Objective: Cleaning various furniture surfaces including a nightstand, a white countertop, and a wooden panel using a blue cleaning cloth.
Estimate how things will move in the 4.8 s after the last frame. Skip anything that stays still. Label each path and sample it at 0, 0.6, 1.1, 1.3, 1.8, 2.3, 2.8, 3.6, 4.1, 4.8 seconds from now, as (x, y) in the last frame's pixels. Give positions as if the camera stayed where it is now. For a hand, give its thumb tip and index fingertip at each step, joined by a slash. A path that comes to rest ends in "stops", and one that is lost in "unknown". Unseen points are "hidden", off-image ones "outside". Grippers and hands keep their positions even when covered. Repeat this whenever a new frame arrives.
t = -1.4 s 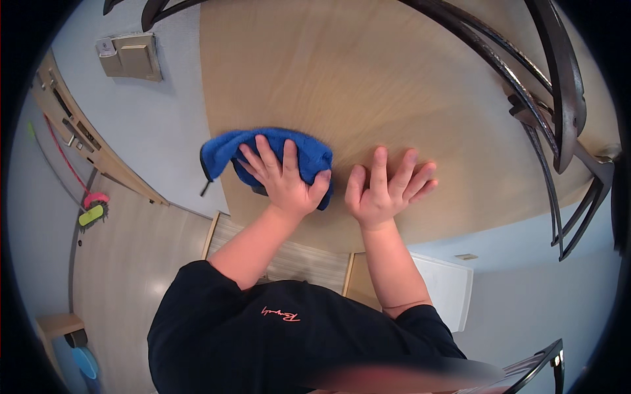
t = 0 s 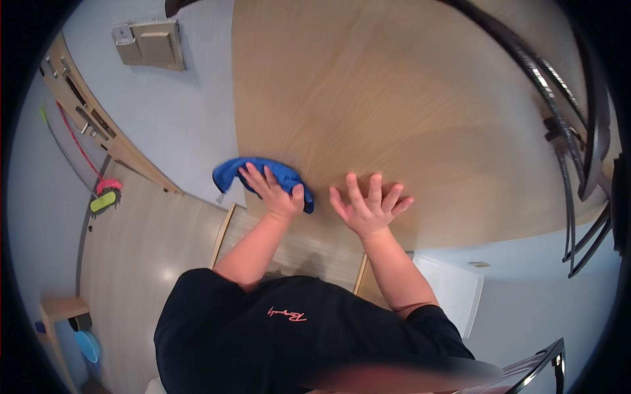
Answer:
blue cleaning cloth: (264, 176) (271, 155) (276, 134) (280, 93) (316, 122) (298, 163) (325, 154) (316, 175) (308, 192) (327, 182)
left hand: (302, 184)/(261, 160) (323, 169)/(285, 131) (326, 138)/(278, 98) (347, 117)/(305, 60) (371, 149)/(338, 90) (340, 179)/(319, 145) (367, 179)/(363, 144) (346, 192)/(344, 164) (337, 208)/(338, 191) (355, 202)/(356, 174)
right hand: (336, 189)/(347, 170) (333, 189)/(341, 171) (334, 187)/(342, 167) (341, 197)/(349, 175) (370, 170)/(399, 148) (370, 168)/(400, 146) (394, 183)/(438, 170) (392, 185)/(421, 170) (377, 195)/(393, 183) (404, 198)/(447, 193)

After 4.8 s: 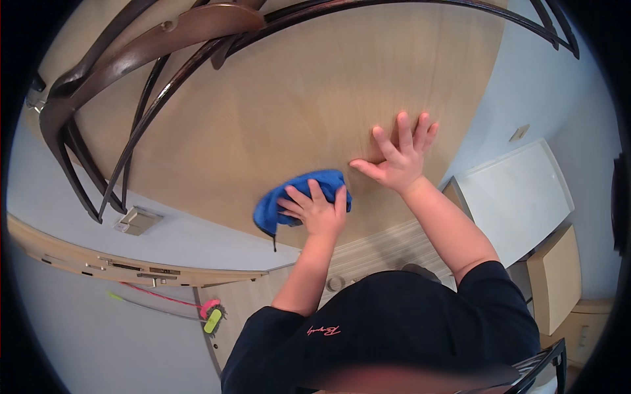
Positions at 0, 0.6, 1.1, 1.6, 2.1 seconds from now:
blue cleaning cloth: (300, 198) (297, 174) (320, 183) (316, 180) (319, 169)
left hand: (342, 189)/(307, 177) (338, 160)/(296, 142) (355, 173)/(328, 159) (353, 172)/(323, 159) (357, 160)/(312, 145)
right hand: (355, 158)/(372, 121) (349, 165)/(361, 129) (365, 165)/(374, 138) (377, 163)/(382, 142) (376, 165)/(380, 144)

